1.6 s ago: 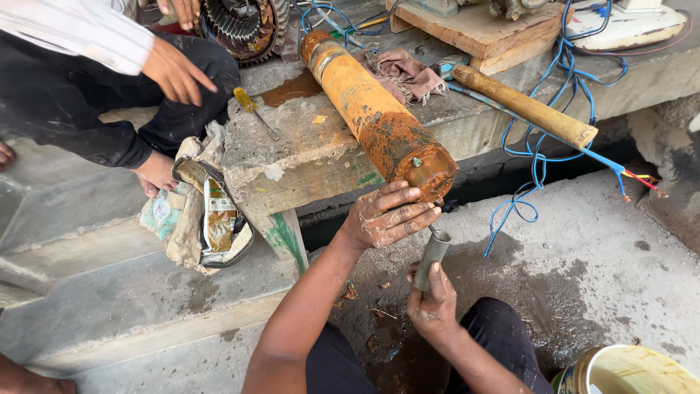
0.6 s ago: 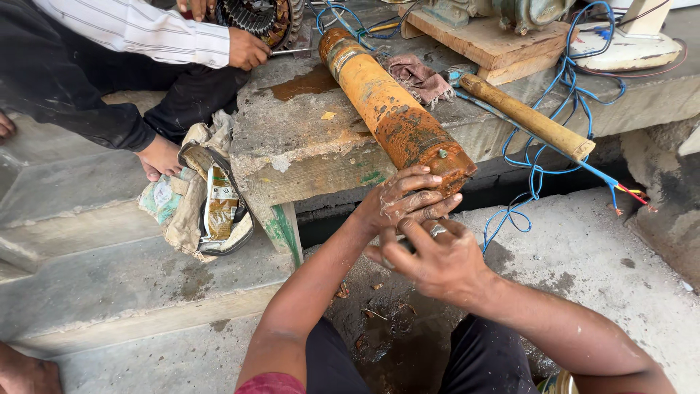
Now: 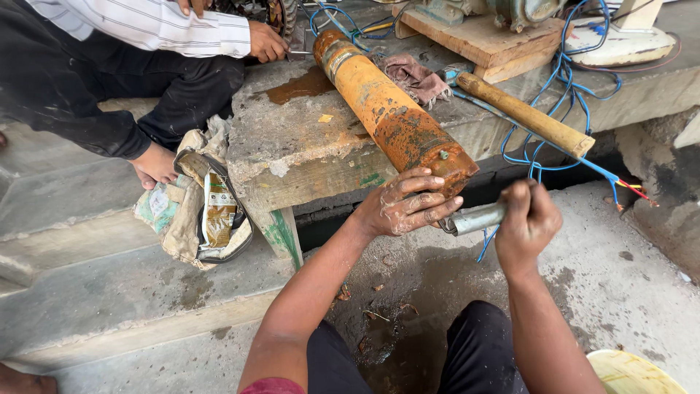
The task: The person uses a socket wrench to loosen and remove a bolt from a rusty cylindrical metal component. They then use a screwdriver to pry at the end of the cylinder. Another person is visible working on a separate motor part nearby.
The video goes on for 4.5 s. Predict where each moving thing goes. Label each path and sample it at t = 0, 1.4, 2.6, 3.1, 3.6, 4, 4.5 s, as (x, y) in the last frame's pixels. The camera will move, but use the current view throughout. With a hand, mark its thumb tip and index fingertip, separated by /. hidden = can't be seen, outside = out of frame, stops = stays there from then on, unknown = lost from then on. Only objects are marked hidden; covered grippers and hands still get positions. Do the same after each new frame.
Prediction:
short grey metal pipe: (487, 217) (452, 240) (478, 233) (427, 252) (410, 260) (417, 251) (419, 251)
L-shaped hex key: (440, 223) (432, 218) (436, 220) (437, 215) (434, 216) (433, 212) (424, 202)
left hand: (441, 221)/(461, 204) (437, 217)/(435, 162) (441, 210)/(441, 166) (442, 207)/(443, 163) (439, 211)/(439, 167) (438, 207)/(439, 165) (380, 268)/(368, 219)
right hand: (518, 184)/(510, 202) (444, 237)/(450, 234) (468, 239)/(467, 211) (409, 255)/(415, 244) (406, 253)/(399, 244) (427, 236)/(409, 231) (430, 238)/(429, 214)

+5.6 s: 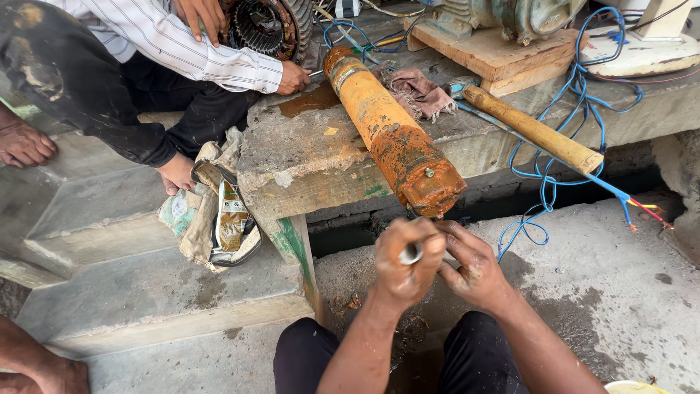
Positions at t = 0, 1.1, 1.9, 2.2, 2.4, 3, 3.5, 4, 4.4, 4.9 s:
short grey metal pipe: (413, 253) (449, 237) (388, 272) (475, 270) (486, 251) (458, 251) (441, 254) (440, 280) (468, 271) (465, 272)
L-shaped hex key: hidden (424, 227) (428, 236) (428, 236) (431, 240) (430, 242) (432, 239) (435, 242) stops
left hand: (441, 241)/(432, 242) (442, 256)/(395, 164) (440, 219)/(428, 182) (439, 239)/(418, 197) (435, 243)/(435, 240) (421, 236)/(430, 230) stops
right hand: (436, 261)/(434, 235) (452, 230)/(451, 208) (391, 260)/(379, 265) (454, 266)/(473, 256) (468, 257)/(477, 235) (437, 261)/(455, 240) (441, 252)/(433, 252) (443, 273)/(432, 261) (453, 274)/(465, 267) (462, 284)/(475, 270)

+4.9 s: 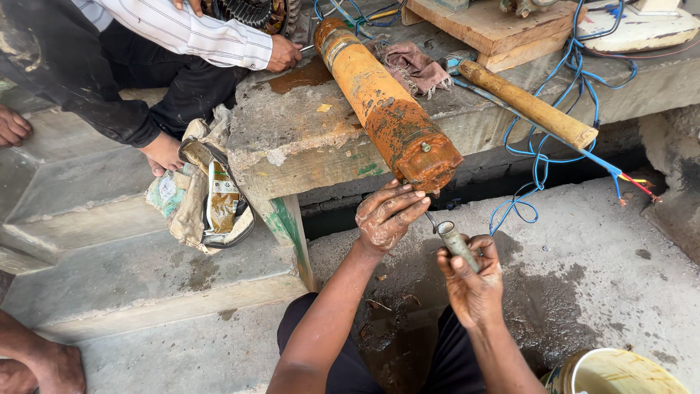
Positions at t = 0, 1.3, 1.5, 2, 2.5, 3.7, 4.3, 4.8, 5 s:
short grey metal pipe: (459, 248) (427, 234) (420, 243) (408, 245) (404, 248) hidden (443, 217) (440, 229) (419, 245)
L-shaped hex key: (431, 220) (419, 202) (420, 203) (418, 198) (419, 194) hidden (419, 206) stops
left hand: (421, 209)/(429, 202) (421, 250)/(426, 242) (422, 247)/(426, 234) (419, 249)/(407, 225) (367, 272)/(400, 254) (570, 216)/(622, 208) (445, 217)/(431, 177) (418, 205)/(423, 176) (419, 204)/(425, 176)
right hand: (457, 260)/(469, 246) (423, 244)/(438, 205) (426, 240)/(413, 209) (441, 241)/(418, 215) (426, 236)/(417, 213) (443, 216)/(438, 212) (448, 211)/(457, 191) (430, 226)/(439, 220) (413, 237)/(396, 242)

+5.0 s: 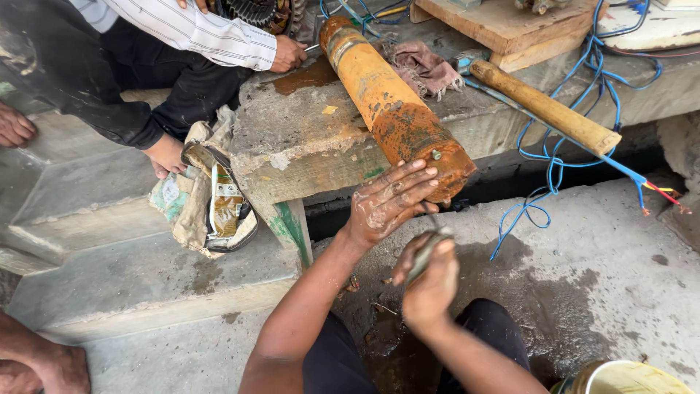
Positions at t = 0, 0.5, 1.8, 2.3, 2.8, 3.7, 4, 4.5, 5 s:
short grey metal pipe: (428, 255) (481, 253) (446, 239) (445, 242) (420, 248) (479, 253) (463, 244) (457, 242) (441, 235)
right hand: (422, 247)/(404, 251) (454, 252)/(472, 238) (416, 235)/(437, 236) (419, 231)/(432, 239) (411, 234)/(410, 241) (480, 265)/(497, 253) (467, 262)/(482, 247) (443, 252)/(456, 227) (419, 232)/(443, 211)

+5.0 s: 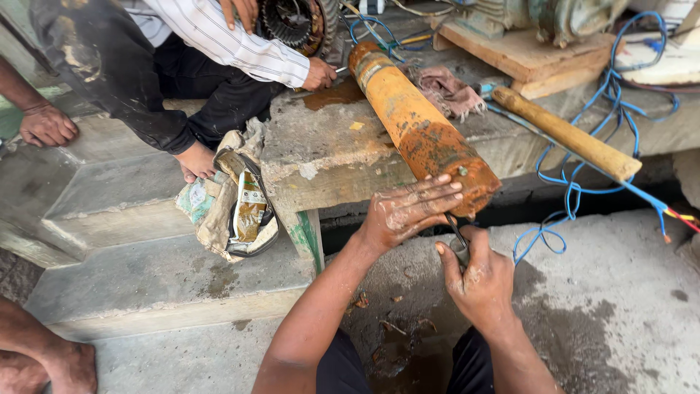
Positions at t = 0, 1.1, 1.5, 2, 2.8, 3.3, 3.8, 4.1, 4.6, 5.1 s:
short grey metal pipe: (463, 251) (438, 262) (495, 286) (516, 220) (497, 214) (465, 245) (516, 250) (563, 202) (575, 202) (534, 216)
L-shaped hex key: (456, 229) (465, 243) (482, 266) (485, 192) (484, 206) (485, 215) (486, 214) (486, 208) stops
left hand: (448, 224)/(461, 198) (444, 225)/(460, 207) (458, 252)/(469, 245) (481, 202)/(462, 155) (473, 199)/(481, 181) (475, 205)/(482, 181) (465, 199)/(483, 180) (470, 200)/(483, 181) stops
right hand: (440, 246)/(465, 227) (454, 244)/(450, 231) (473, 264)/(481, 256) (491, 198)/(497, 193) (475, 207)/(491, 193) (459, 226)/(485, 217) (492, 231)/(487, 214) (508, 224)/(476, 207) (487, 219)/(510, 204) (495, 221)/(504, 189)

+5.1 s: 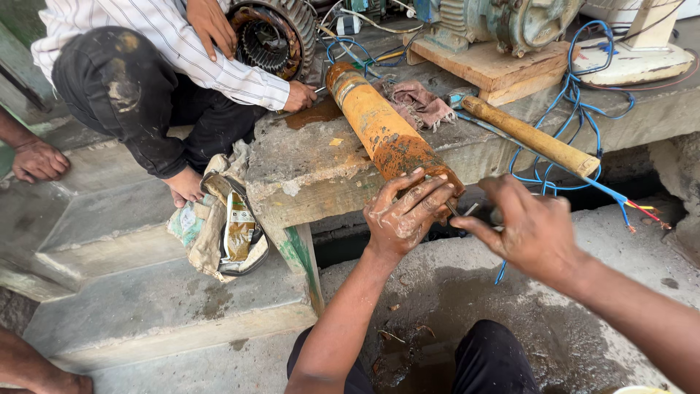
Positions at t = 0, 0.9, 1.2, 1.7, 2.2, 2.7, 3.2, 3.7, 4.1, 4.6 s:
short grey metal pipe: (501, 217) hidden hidden (473, 284) (470, 278) (454, 235) (432, 258) (454, 238) (450, 233) (502, 188)
left hand: (445, 205)/(452, 186) (453, 204)/(448, 177) (461, 200)/(453, 175) (457, 198)/(453, 177) (456, 198)/(451, 180) (458, 199)/(453, 178) stops
right hand: (465, 224)/(472, 193) (451, 210)/(467, 238) (453, 208)/(453, 234) (488, 252)/(487, 254) (457, 285)/(470, 264) (446, 243)/(473, 238) (415, 275)/(407, 255) (454, 275)/(415, 253) (436, 261)/(429, 248) (512, 160)/(524, 164)

